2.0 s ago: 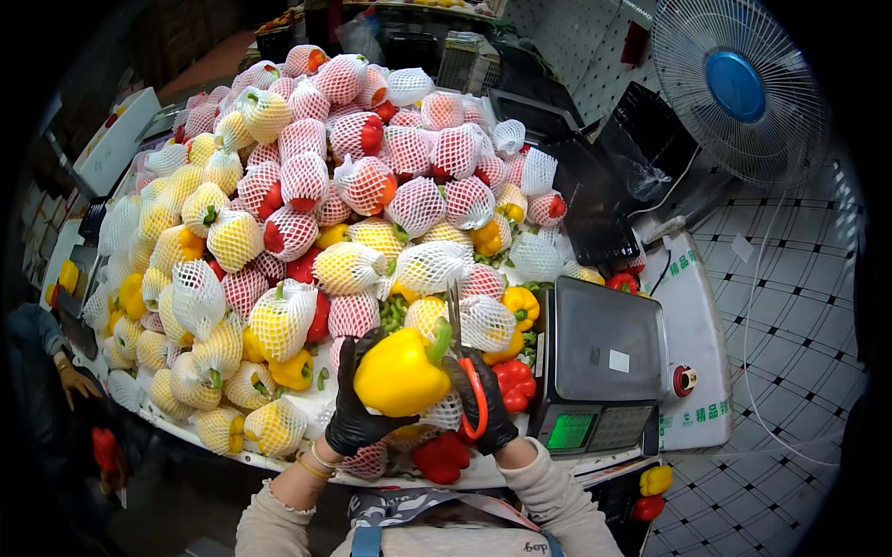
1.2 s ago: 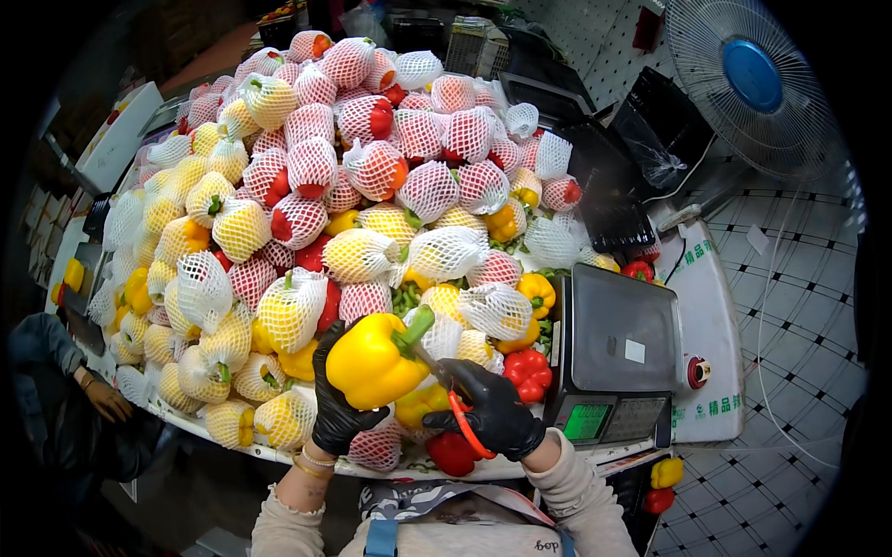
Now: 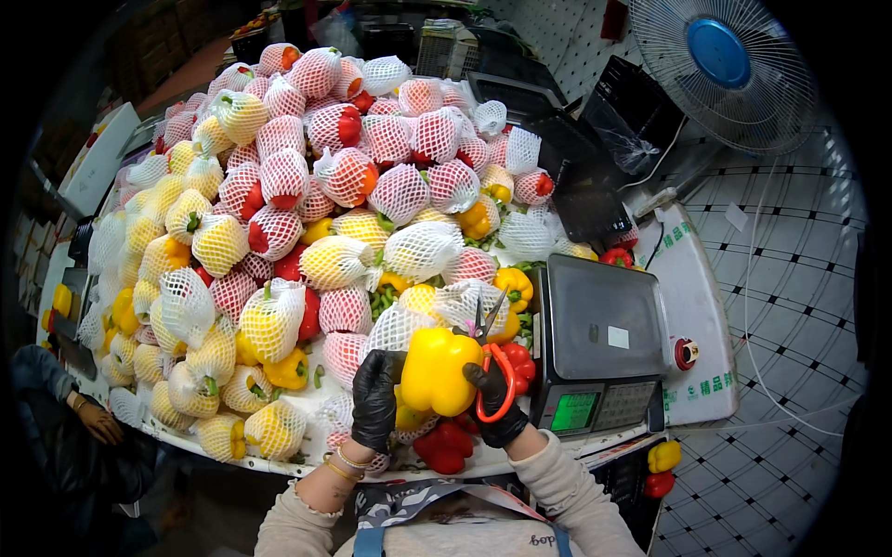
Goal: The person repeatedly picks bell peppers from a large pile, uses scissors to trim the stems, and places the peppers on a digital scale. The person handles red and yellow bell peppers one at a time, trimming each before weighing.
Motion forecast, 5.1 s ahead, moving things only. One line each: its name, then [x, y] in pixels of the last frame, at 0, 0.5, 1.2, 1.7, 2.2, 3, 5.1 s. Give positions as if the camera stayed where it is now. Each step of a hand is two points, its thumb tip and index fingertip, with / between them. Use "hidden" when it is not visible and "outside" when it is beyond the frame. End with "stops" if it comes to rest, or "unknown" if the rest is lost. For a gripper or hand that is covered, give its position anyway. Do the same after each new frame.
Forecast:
red-handled scissors: [488, 354] [629, 316] [628, 321] [553, 321] [443, 316] [444, 354] [677, 345]
yellow bell pepper: [442, 370] [589, 324] [598, 336] stops
red bell pepper: [284, 181] [284, 181] [300, 196] [311, 207] [394, 323] [326, 319] [613, 321]
white foam net sleeve: [284, 177] [284, 177] [302, 186] [313, 193] [369, 295] [465, 253] [465, 253]
left hand: [387, 362]/[397, 359] [379, 380]/[378, 355] [307, 199]/[290, 129] [303, 192]/[300, 175] [365, 315]/[363, 290] [276, 332]/[315, 303] [491, 362]/[493, 344]
right hand: [458, 368]/[457, 346] [599, 320]/[609, 293] [615, 312]/[627, 305] [549, 313]/[547, 281] [431, 332]/[408, 296] [411, 357]/[434, 310] [678, 336]/[670, 329]

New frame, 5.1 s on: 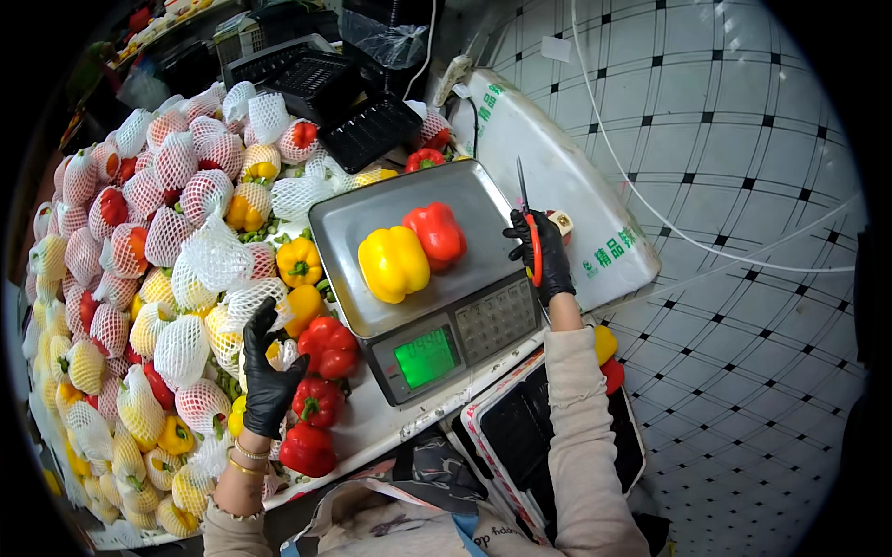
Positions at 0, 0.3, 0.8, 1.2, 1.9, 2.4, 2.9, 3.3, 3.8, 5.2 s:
red-handled scissors: [531, 227] [515, 236] [445, 237] [594, 413] [594, 409] [390, 290] [368, 286] [273, 288] [233, 327] [240, 384]
yellow bell pepper: [393, 263] [393, 263] [398, 262] [564, 379] [548, 383] stops
red bell pepper: [435, 235] [435, 235] [433, 246] [576, 407] [566, 414] stops
orange-red bell pepper: [130, 249] [130, 249] [130, 249] [130, 249] [130, 249] [130, 249] [133, 243] [159, 280] [213, 354] [186, 395]
white foam net sleeve: [124, 249] [124, 249] [124, 249] [124, 249] [124, 249] [124, 249] [128, 241] [160, 261] [199, 321] [188, 279]
left hand: [291, 355]/[279, 337] [343, 333]/[307, 267] [400, 291]/[390, 222] [548, 388]/[584, 353] [497, 385]/[509, 355] [214, 305]/[194, 277] [153, 236]/[118, 226] [126, 290]/[138, 270] [202, 385]/[180, 366] [171, 427]/[177, 385]
right hand: [524, 217]/[514, 211] [496, 234]/[510, 216] [424, 251]/[457, 223] [577, 403]/[596, 394] [588, 392]/[607, 379] [378, 289]/[373, 257] [357, 294]/[349, 260] [261, 343]/[254, 257] [205, 379]/[201, 321] [239, 396]/[221, 367]

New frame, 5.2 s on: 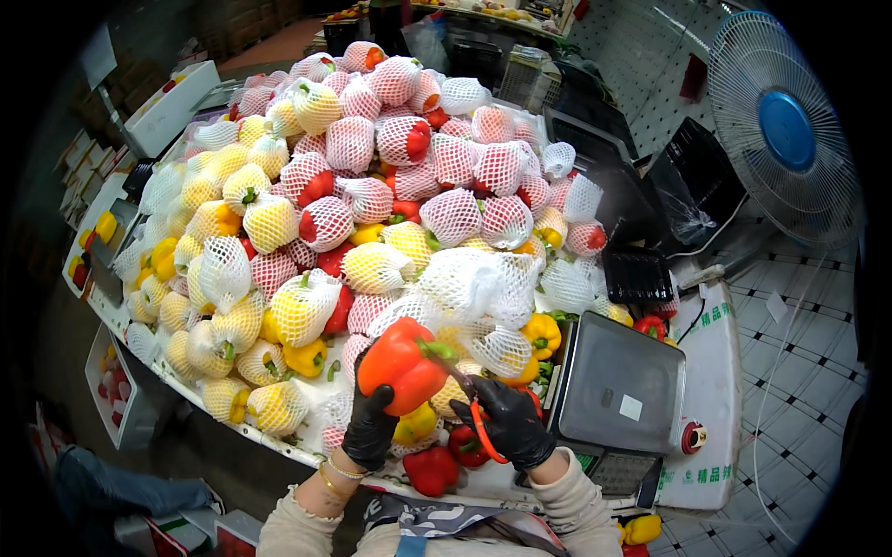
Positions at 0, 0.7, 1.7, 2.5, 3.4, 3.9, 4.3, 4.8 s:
red-handled scissors: [474, 404] [582, 389] [649, 411] [610, 408] [455, 404] [561, 423] [668, 447] [693, 451]
orange-red bell pepper: [401, 365] [546, 389] [617, 407] stops
yellow bell pepper: [376, 269] [376, 269] hidden [375, 273] [406, 349] [518, 411] [650, 431] [653, 424]
white foam net sleeve: [381, 269] [381, 269] [388, 277] [363, 162] [367, 211] stops
left hand: [384, 386]/[396, 348] [475, 443]/[484, 393] [386, 284]/[381, 249] [361, 297]/[365, 246] [417, 379]/[390, 314] [495, 407]/[502, 373] [589, 412]/[607, 399] [592, 418]/[616, 357]
right hand: [460, 409]/[470, 380] [576, 393]/[554, 367] [637, 402]/[670, 387] [598, 411]/[616, 382] [438, 411]/[459, 378] [524, 439]/[553, 389] [645, 433]/[674, 424] [690, 438]/[702, 435]

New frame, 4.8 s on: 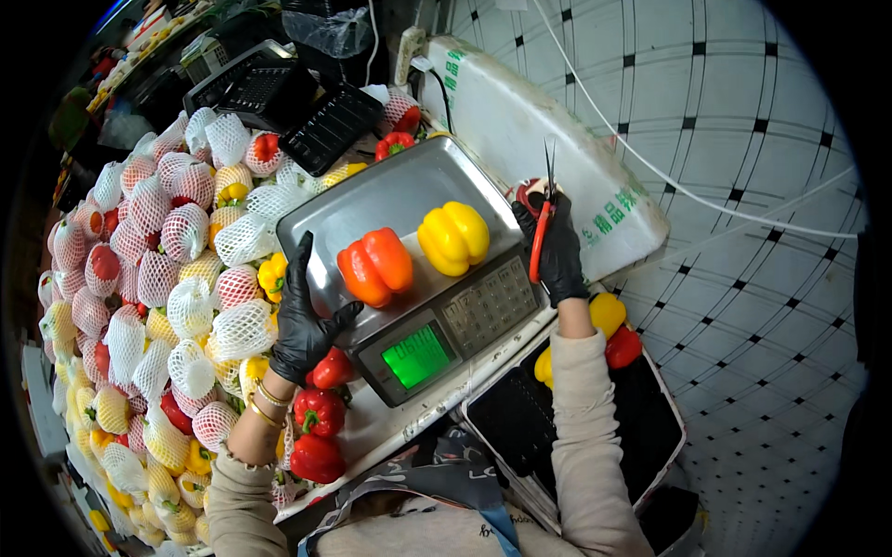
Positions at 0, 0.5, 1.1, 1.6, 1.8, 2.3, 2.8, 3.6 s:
red-handled scissors: [544, 216] [504, 228] [471, 231] [470, 255] [374, 383] [361, 445] [354, 437] [268, 432]
orange-red bell pepper: [375, 266] [375, 266] [373, 262] [213, 445] [219, 483] [223, 472] stops
red bell pepper: [316, 458] [316, 458] [316, 458] [316, 458] [316, 458] [318, 459] [321, 466] [282, 470]
left hand: [357, 310]/[310, 241] [372, 307]/[329, 220] [383, 295]/[350, 227] [196, 474]/[197, 448] [228, 491]/[193, 484] [342, 484]/[291, 461] [343, 481]/[293, 452] [274, 504]/[275, 439]
right hand: [518, 210]/[541, 190] [493, 251]/[500, 186] [452, 264]/[461, 189] [464, 244]/[444, 222] [364, 383]/[351, 358] [348, 459]/[339, 418] [346, 438]/[330, 413] [269, 456]/[241, 424]

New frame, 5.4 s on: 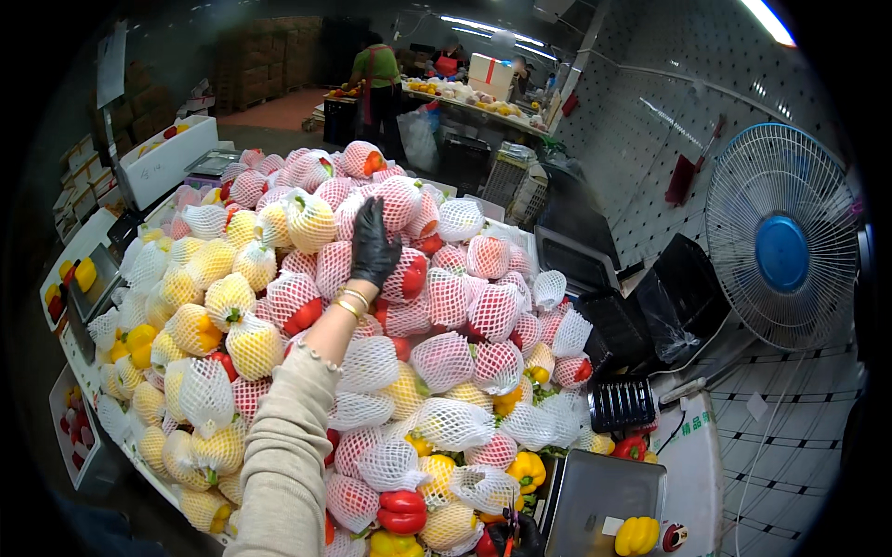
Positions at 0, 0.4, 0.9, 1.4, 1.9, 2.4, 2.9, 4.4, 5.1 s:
red-handled scissors: [510, 536] [521, 514] [535, 481] [539, 464] [545, 481] [478, 521] [579, 549] outside outside
yellow bell pepper: [637, 536] [637, 536] [637, 536] [637, 536] [637, 536] [637, 536] [637, 536] outside outside
large red bell pepper: [396, 203] [403, 201] [470, 325] [477, 453] [414, 455] [414, 467] [539, 495] [603, 542] outside
white foam net sleeve: [396, 202] [402, 200] [466, 309] [432, 411] [495, 453] [462, 426] stops
left hand: [399, 237]/[387, 200] [411, 223]/[420, 174] [444, 303]/[455, 291] [441, 439]/[437, 419] [400, 472]/[406, 425] [387, 486]/[403, 452] [542, 516]/[531, 473] outside/[630, 516] outside
right hand: [502, 532]/[507, 518] [498, 528]/[510, 511] [496, 502]/[536, 451] [508, 474]/[517, 433] [507, 481]/[535, 453] [448, 524]/[478, 491] [576, 540]/[588, 531] outside/[648, 553] outside

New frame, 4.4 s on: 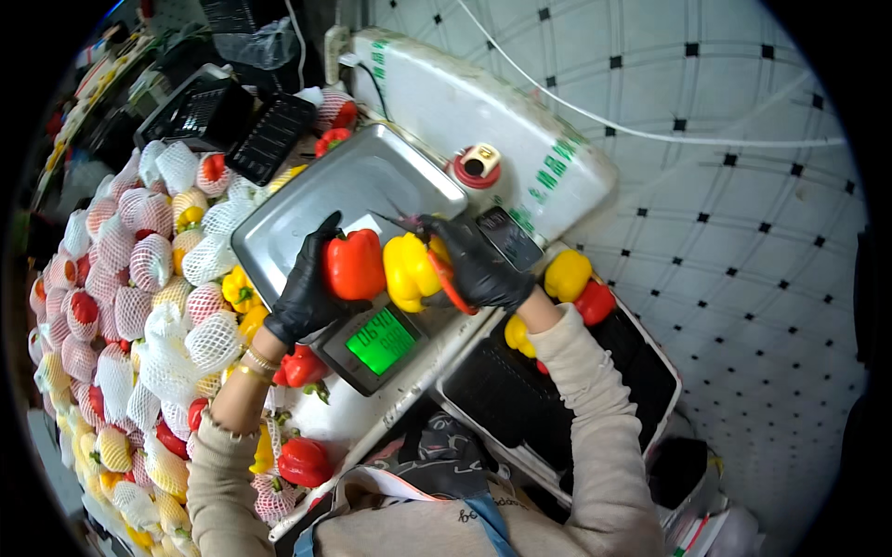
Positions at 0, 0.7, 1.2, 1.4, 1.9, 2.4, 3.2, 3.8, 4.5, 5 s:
red-handled scissors: [438, 260] [547, 411] [545, 411] [507, 344] [322, 281] [358, 272] [249, 325] [238, 327] [254, 400] [251, 417]
yellow bell pepper: [414, 272] [524, 397] [500, 413] [500, 413] hidden hidden hidden hidden hidden hidden
large red bell pepper: [354, 265] [472, 365] [475, 389] [460, 388] [460, 388] [460, 388] hidden hidden hidden hidden
yellow bell pepper: [241, 288] [241, 288] [241, 288] [241, 288] [241, 288] [257, 286] [236, 367] [206, 359] [180, 432] [183, 440]
white foam net sleeve: [165, 337] [165, 337] [165, 337] [165, 337] [128, 354] [140, 356] stops
left hand: [365, 303]/[337, 217] [468, 383]/[481, 333] [471, 394]/[495, 334] [270, 332]/[223, 275] [143, 345]/[94, 297] [256, 304]/[254, 257] [176, 379]/[161, 365] [241, 412]/[195, 376] [163, 460]/[167, 417] [159, 465]/[168, 415]
right hand: [428, 265]/[417, 223] [514, 420]/[557, 378] [539, 376]/[560, 357] [487, 331]/[514, 293] [312, 295]/[298, 241] [342, 277]/[344, 241] [238, 361]/[233, 341] [234, 379]/[213, 343] [255, 418]/[227, 385] [253, 427]/[232, 410]

